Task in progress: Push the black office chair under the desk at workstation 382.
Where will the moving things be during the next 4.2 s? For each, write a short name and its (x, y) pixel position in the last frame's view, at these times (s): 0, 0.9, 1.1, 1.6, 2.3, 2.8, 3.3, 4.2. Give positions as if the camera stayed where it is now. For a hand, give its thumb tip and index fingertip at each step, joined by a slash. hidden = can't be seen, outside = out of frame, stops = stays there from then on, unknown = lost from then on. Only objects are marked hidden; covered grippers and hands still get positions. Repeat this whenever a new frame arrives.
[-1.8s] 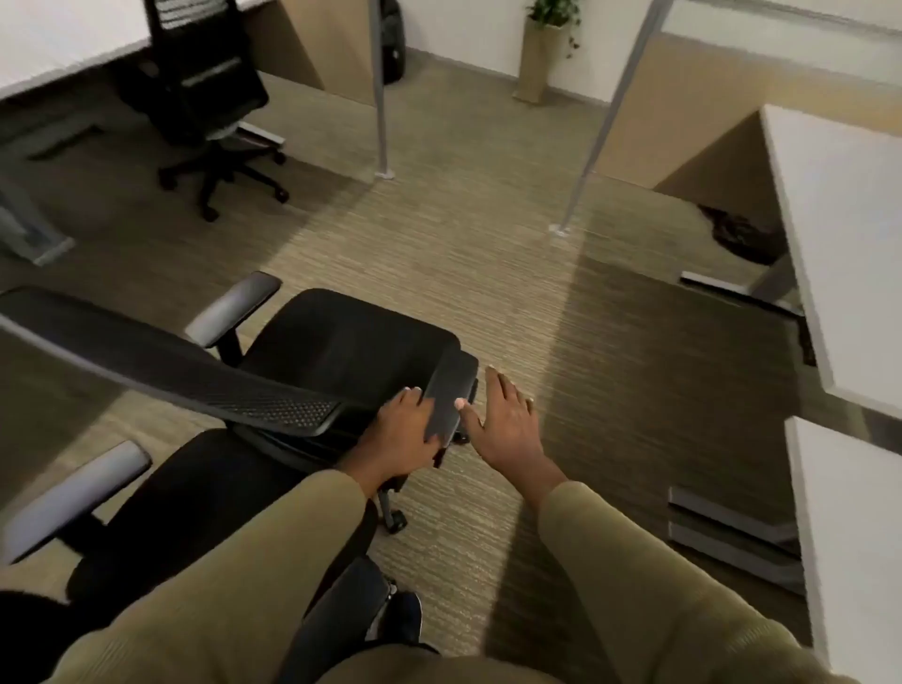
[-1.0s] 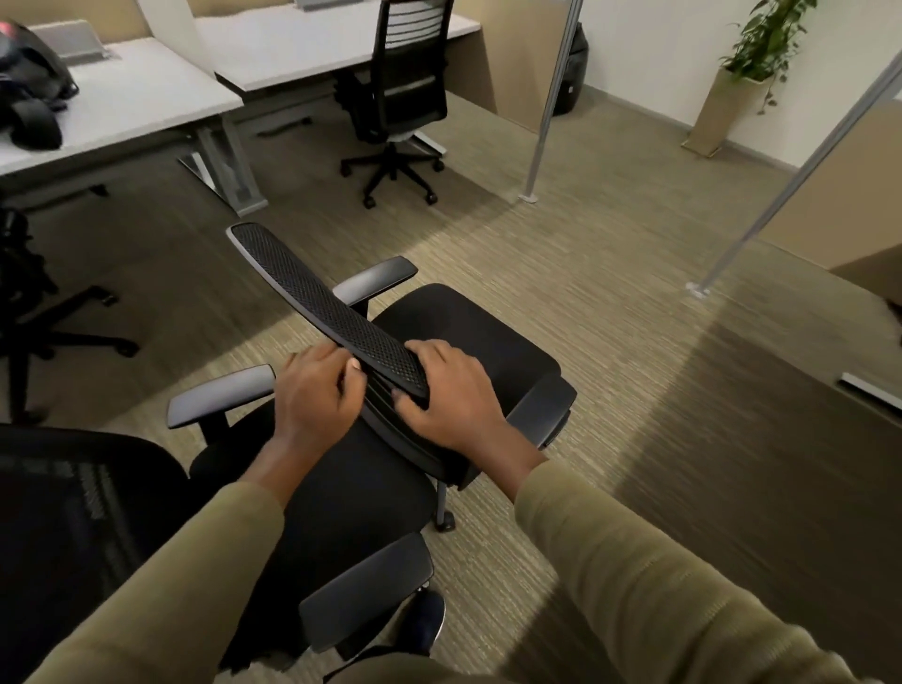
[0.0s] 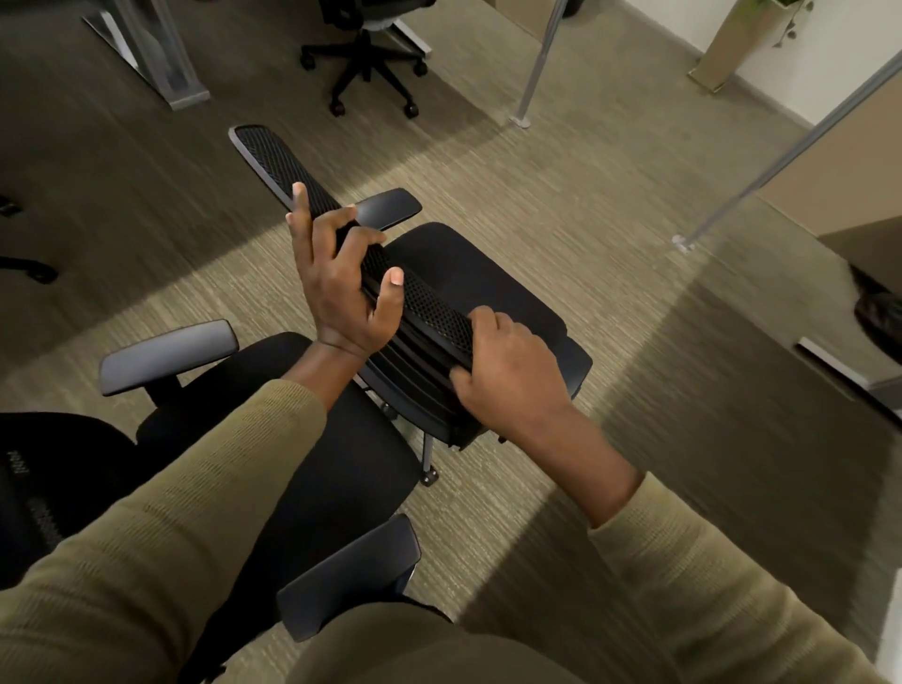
black mesh-back office chair: (423, 346) (597, 284) (649, 273) (760, 259) (847, 197) outside outside outside
left hand: (392, 256)/(379, 241) (618, 229)/(593, 214) (675, 219)/(648, 205) (792, 211)/(768, 197) (876, 160)/(863, 153) outside outside outside
right hand: (453, 362)/(472, 325) (649, 299)/(669, 281) (697, 284)/(721, 271) (794, 258)/(832, 246) (867, 191)/(897, 205) outside outside outside

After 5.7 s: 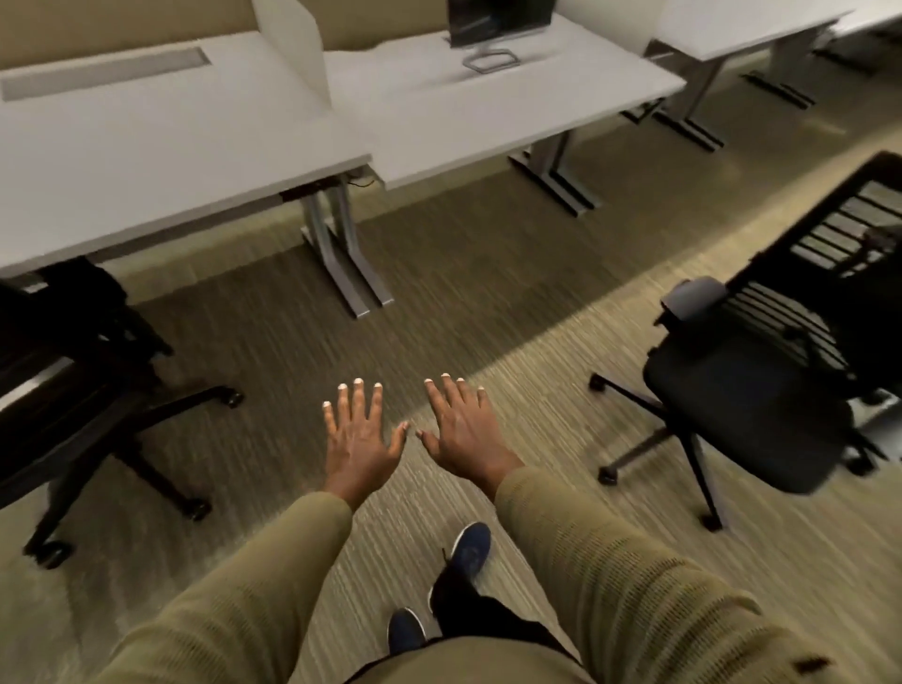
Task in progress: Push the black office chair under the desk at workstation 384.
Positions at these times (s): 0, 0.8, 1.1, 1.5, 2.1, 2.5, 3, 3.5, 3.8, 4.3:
black mesh-back office chair: (775, 367) (775, 367) (775, 367) (775, 367) (775, 367) (775, 367) (772, 292) (790, 308) (812, 335) (835, 373)
left hand: (410, 425)/(380, 386) (799, 525)/(761, 468) (888, 526)/(838, 468) outside/(867, 424) outside/(894, 333) outside outside outside outside outside
right hand: (424, 430)/(439, 381) (809, 521)/(823, 474) outside outside outside outside outside outside outside outside

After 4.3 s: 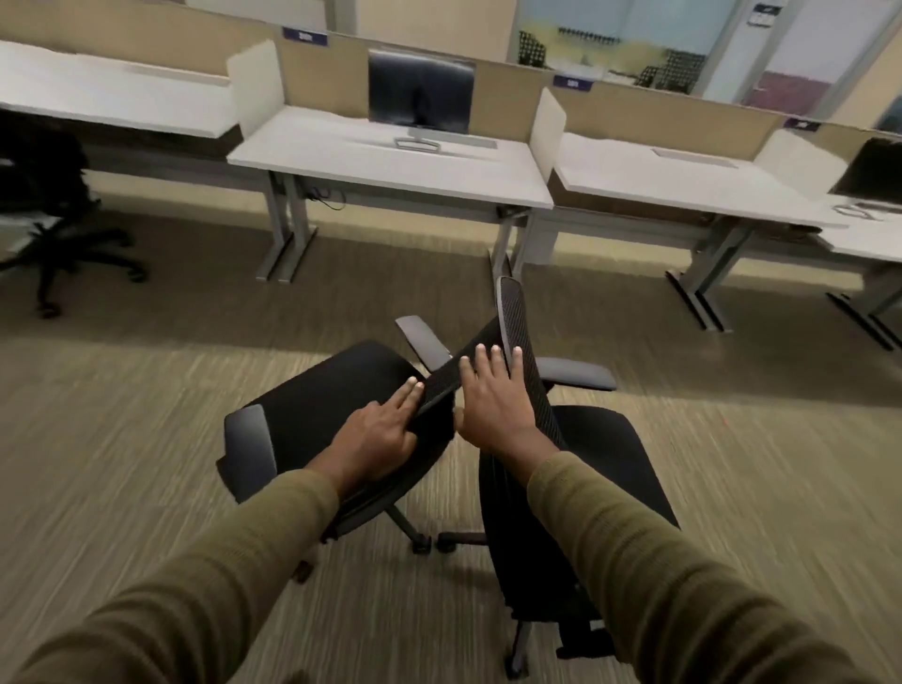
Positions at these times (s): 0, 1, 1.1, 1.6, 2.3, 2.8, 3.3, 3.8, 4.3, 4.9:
black mesh-back office chair: (381, 423) (347, 427) (347, 424) (331, 383) (334, 306) (338, 268) (344, 244) (345, 232) (343, 227) (351, 222)
left hand: (413, 429)/(421, 380) (291, 405)/(263, 394) (285, 401)/(261, 388) (262, 331)/(244, 324) (292, 233)/(276, 235) (299, 187)/(285, 191) (305, 162)/(293, 164) (310, 149)/(297, 150) (305, 145)/(293, 144) (335, 175)/(333, 145)
right hand: (456, 406)/(466, 355) (370, 393)/(378, 377) (366, 388)/(373, 371) (334, 331)/(344, 317) (344, 238)/(349, 231) (342, 195)/(350, 191) (347, 168)/(350, 163) (348, 155)/(352, 151) (342, 151)/(349, 147) (344, 183)/(360, 166)

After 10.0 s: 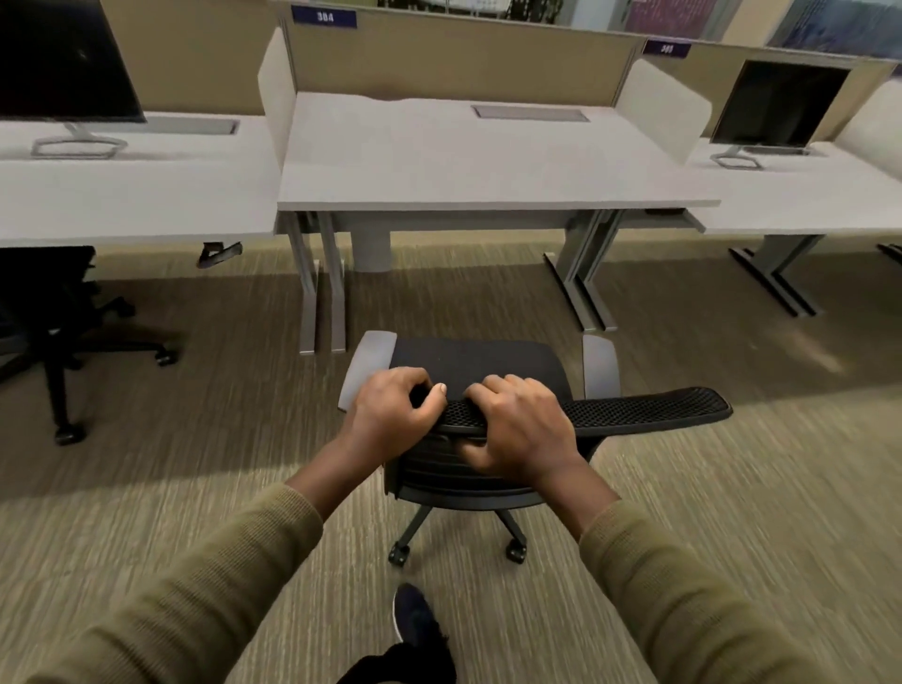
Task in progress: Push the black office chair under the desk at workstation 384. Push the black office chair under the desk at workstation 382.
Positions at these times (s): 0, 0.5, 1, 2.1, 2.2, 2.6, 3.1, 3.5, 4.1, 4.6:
black mesh-back office chair: (486, 423) (496, 302) (495, 228) (476, 179) (474, 181) (463, 182) (422, 174) (389, 183) hidden hidden
left hand: (442, 384)/(428, 405) (461, 261)/(450, 280) (456, 206)/(448, 224) (390, 165)/(391, 175) (385, 165)/(386, 177) (385, 167)/(385, 180) (371, 166)/(369, 170) (235, 195)/(221, 189) (24, 244)/outside outside
right hand: (457, 440)/(476, 408) (463, 299)/(480, 286) (460, 236)/(471, 225) (403, 188)/(417, 177) (399, 189)/(412, 177) (397, 196)/(410, 183) (368, 181)/(373, 163) (235, 209)/(228, 180) (42, 249)/(21, 218) outside

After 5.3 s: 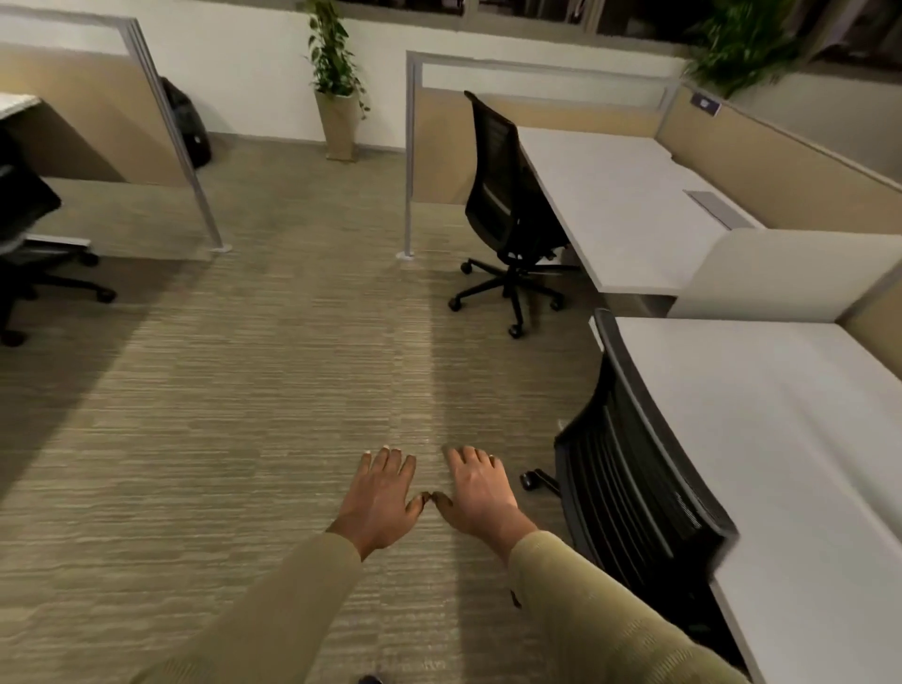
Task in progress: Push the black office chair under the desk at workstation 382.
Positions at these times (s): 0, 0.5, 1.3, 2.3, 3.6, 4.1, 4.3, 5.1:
black mesh-back office chair: (510, 212) (510, 212) (510, 212) (510, 212) (503, 210) (482, 215) (464, 218) (450, 226)
left hand: (423, 485)/(407, 447) (390, 371)/(377, 350) (394, 237)/(383, 230) (402, 159)/(396, 156) (475, 99)/(476, 108) (446, 104)/(445, 115) (427, 100)/(426, 113) (420, 96)/(423, 109)
right hand: (428, 488)/(445, 443) (393, 376)/(405, 346) (400, 238)/(408, 222) (410, 156)/(419, 146) (492, 107)/(499, 130) (460, 111)/(465, 135) (440, 113)/(444, 135) (420, 116)/(426, 132)

